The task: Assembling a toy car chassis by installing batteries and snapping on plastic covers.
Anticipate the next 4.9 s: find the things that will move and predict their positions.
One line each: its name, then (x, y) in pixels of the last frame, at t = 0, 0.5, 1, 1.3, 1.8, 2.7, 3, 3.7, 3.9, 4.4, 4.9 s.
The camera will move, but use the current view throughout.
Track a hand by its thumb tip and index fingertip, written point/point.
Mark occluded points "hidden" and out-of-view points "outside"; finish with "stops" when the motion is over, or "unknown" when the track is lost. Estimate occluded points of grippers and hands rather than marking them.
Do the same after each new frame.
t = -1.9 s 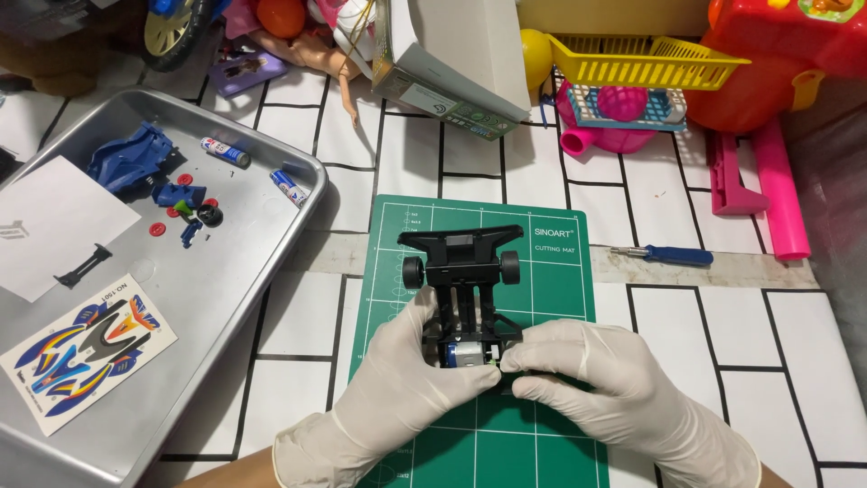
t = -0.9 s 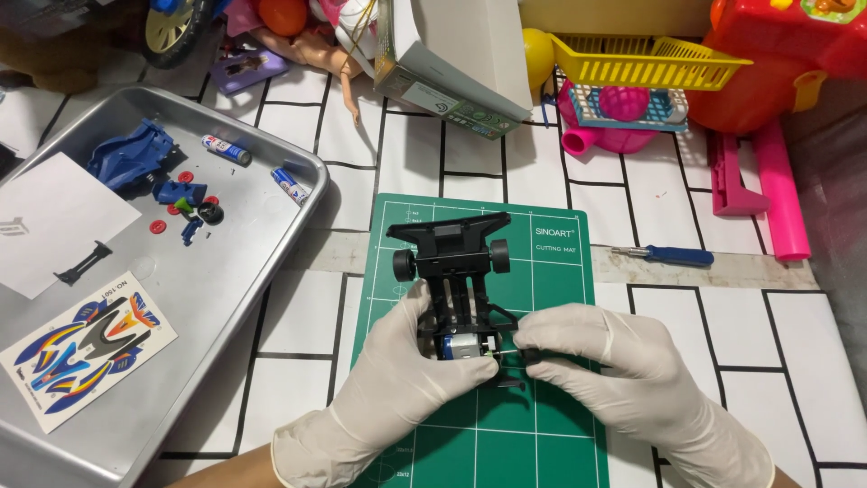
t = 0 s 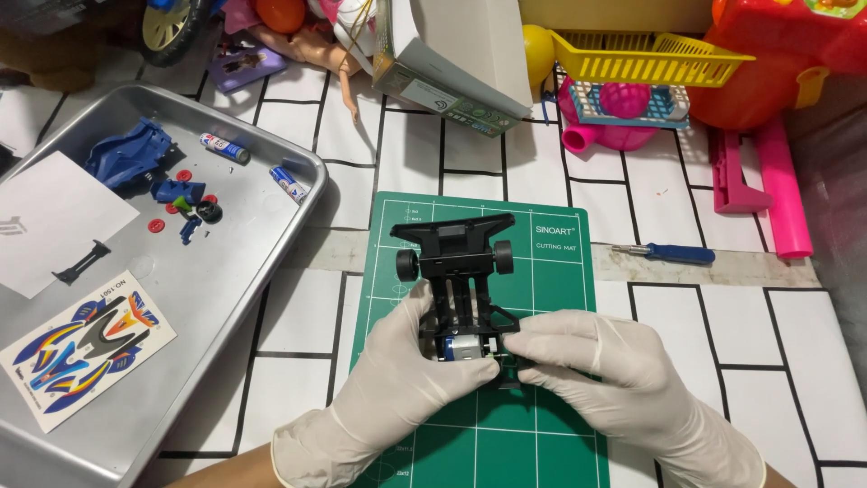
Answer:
black toy car chassis: (461, 298) (460, 298) (459, 297) (460, 298) (465, 291) (479, 281) (477, 283) (502, 294) (510, 293) (505, 285) (541, 272)
black wheel with metal axle: (519, 357) (515, 357) (509, 356) (507, 354) (514, 341) (529, 326) (526, 332) (544, 339) (542, 342) (532, 336) (564, 324)
left hand: (499, 362)/(482, 303) (500, 364)/(483, 302) (502, 359)/(484, 302) (501, 361)/(485, 303) (429, 289)/(481, 278) (458, 323)/(460, 268) (474, 334)/(478, 264) (494, 354)/(498, 296) (488, 352)/(486, 289) (484, 343)/(468, 270) (457, 318)/(467, 267)
right hand: (521, 377)/(516, 342) (518, 377)/(521, 338) (508, 377)/(516, 340) (507, 375)/(517, 347) (514, 357)/(518, 324) (533, 340)/(535, 315) (528, 348)/(534, 324) (501, 343)/(502, 274) (500, 343)/(511, 277) (489, 344)/(499, 266) (513, 326)/(527, 253)

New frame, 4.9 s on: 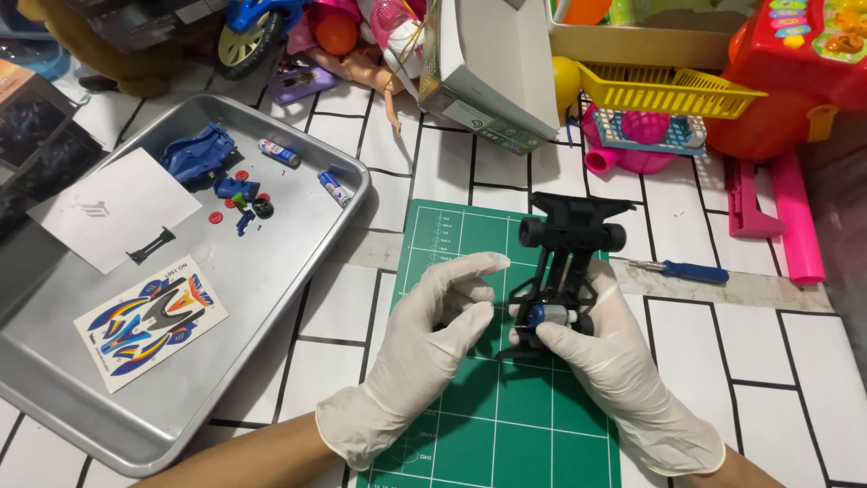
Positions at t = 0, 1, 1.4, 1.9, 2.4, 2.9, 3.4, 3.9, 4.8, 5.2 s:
black toy car chassis: (564, 275) (579, 266) (576, 267) (574, 269) (573, 268) (571, 269) (603, 257) (624, 251) (624, 264) (619, 263)
black wheel with metal axle: (584, 324) (597, 315) (595, 314) (596, 316) (596, 315) (599, 316) (621, 303) hidden hidden hidden
black wheel hub: (261, 209) (261, 209) (261, 209) hidden hidden hidden (500, 257) (523, 281) (504, 252) (514, 267)
left hand: (488, 308)/(499, 264) (488, 320)/(509, 296) (497, 337)/(524, 314) (230, 203)/(277, 179) (252, 209)/(267, 208) (498, 229)/(509, 210) (492, 255)/(515, 246) (510, 280)/(535, 259) (489, 258)/(513, 230) (504, 269)/(526, 240)
right hand: (537, 322)/(551, 259) (553, 309)/(566, 255) (554, 308)/(564, 253) (554, 311)/(564, 252) (553, 311)/(561, 253) (556, 312)/(562, 251) (580, 294)/(591, 247) (598, 285)/(606, 241) (600, 299)/(612, 245) (595, 301)/(606, 243)

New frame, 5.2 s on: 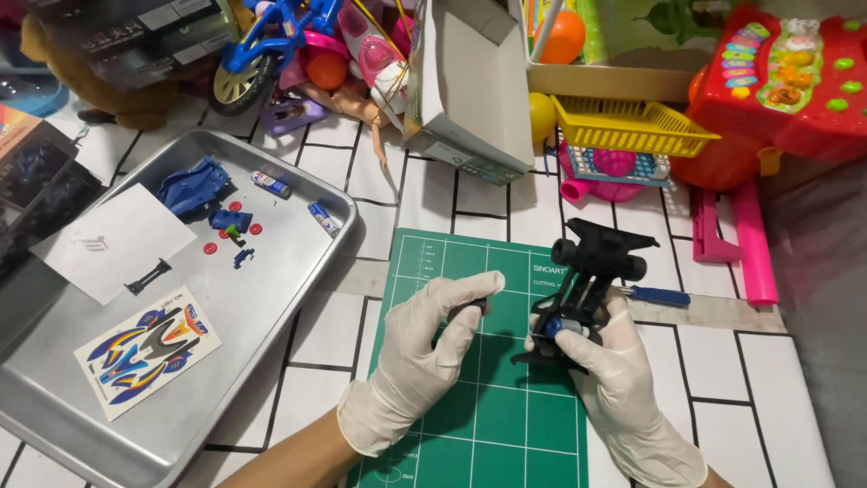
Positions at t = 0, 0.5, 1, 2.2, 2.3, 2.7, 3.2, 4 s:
black toy car chassis: (583, 294) (573, 267) (557, 270) (532, 267) (532, 260) (540, 245) (537, 262) (532, 267)
black wheel hub: (481, 306) (502, 328) (500, 311) (507, 299) (506, 293) (506, 285) (500, 300) (501, 308)
left hand: (473, 309)/(493, 280) (495, 331)/(513, 305) (495, 313)/(501, 285) (495, 312)/(500, 284) (493, 308)/(494, 282) (493, 297)/(503, 270) (493, 314)/(495, 287) (489, 323)/(494, 298)
right hand: (560, 331)/(572, 274) (547, 304)/(562, 261) (524, 303)/(544, 265) (521, 303)/(530, 261) (521, 296)/(528, 258) (527, 280)/(534, 242) (522, 297)/(528, 260) (518, 302)/(526, 262)

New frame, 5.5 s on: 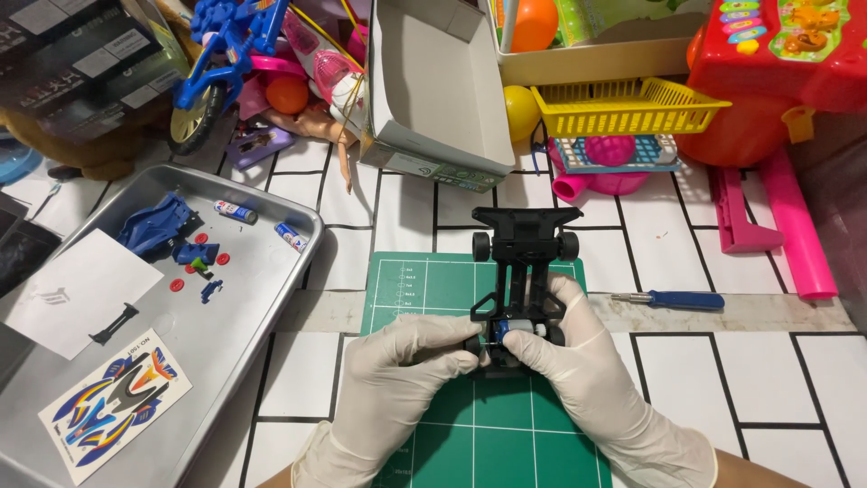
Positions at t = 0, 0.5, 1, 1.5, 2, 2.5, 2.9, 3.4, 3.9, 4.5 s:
black toy car chassis: (522, 289) (517, 290) (519, 290) (520, 289) (518, 287) (515, 293) (510, 296) (526, 269) (525, 279) (519, 292)
black wheel hub: (474, 344) (474, 346) (476, 346) (477, 346) (474, 342) (475, 350) (474, 352) (485, 319) (483, 337) hidden
black rubber tire: hidden hidden hidden hidden hidden hidden hidden (413, 385) (466, 344) (469, 352)
left hand: (472, 363)/(469, 329) (474, 362)/(471, 329) (473, 366)/(466, 336) (474, 368)/(471, 337) (472, 355)/(465, 328) (471, 368)/(457, 359) (473, 367)/(462, 355) (428, 439)/(419, 372) (473, 368)/(473, 324) (468, 370)/(463, 327)
right hand: (509, 334)/(519, 285) (505, 335)/(515, 286) (508, 335)/(517, 285) (507, 334)/(517, 284) (506, 330)/(510, 281) (503, 340)/(513, 289) (499, 339)/(507, 293) (499, 320)/(515, 267) (487, 346)/(518, 282) (484, 359)/(510, 286)

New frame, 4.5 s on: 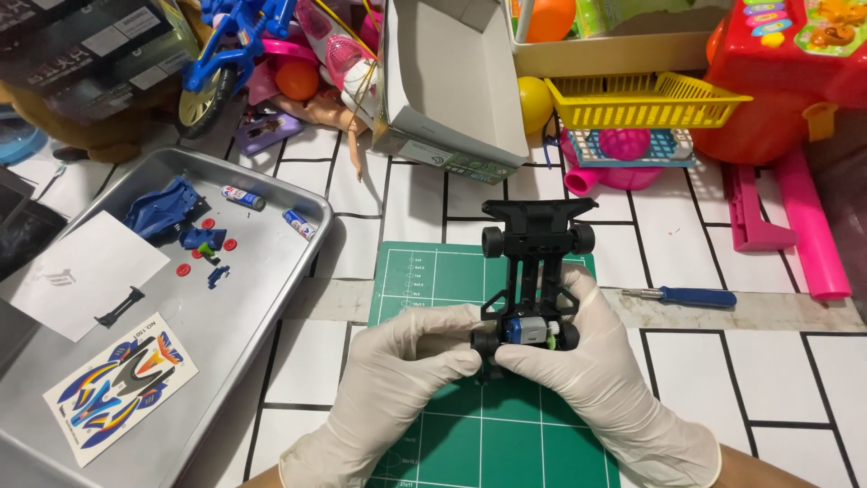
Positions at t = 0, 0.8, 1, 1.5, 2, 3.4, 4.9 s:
black toy car chassis: (532, 285) (533, 292) (532, 296) (530, 299) (527, 302) (529, 296) (528, 293)
left hand: (481, 361)/(476, 318) (478, 369)/(472, 334) (481, 371)/(475, 338) (486, 381)/(473, 337) (484, 378)/(474, 339) (486, 378)/(473, 318) (480, 368)/(476, 328)

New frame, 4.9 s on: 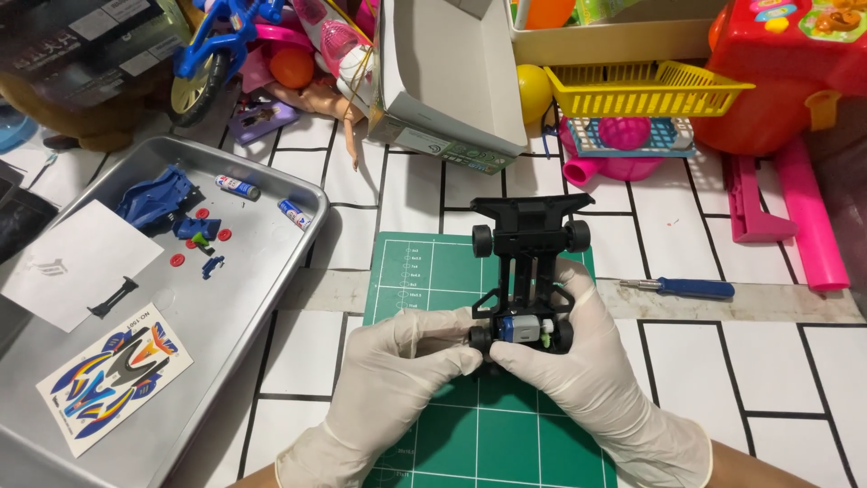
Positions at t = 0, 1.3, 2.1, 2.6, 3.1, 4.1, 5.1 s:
black toy car chassis: (526, 283) (522, 296) (520, 299) (513, 294) (497, 308) (504, 331) (504, 331)
black wheel with metal axle: (562, 335) (560, 346) (559, 349) (555, 347) (531, 356) (551, 375) (551, 375)
black rubber tire: (480, 340) (479, 350) (479, 353) (472, 348) (460, 353) (475, 379) (475, 379)
left hand: (477, 359)/(473, 318) (478, 374)/(462, 349) (477, 373)/(462, 357) (475, 366)/(467, 336) (463, 363)/(468, 307) (439, 315)/(457, 306) (282, 208)/(274, 198)
right hand: (493, 346)/(522, 266) (490, 358)/(522, 283) (490, 359)/(521, 277) (494, 359)/(517, 276) (524, 299)/(521, 284) (513, 308)/(519, 322) (505, 274)/(521, 286)

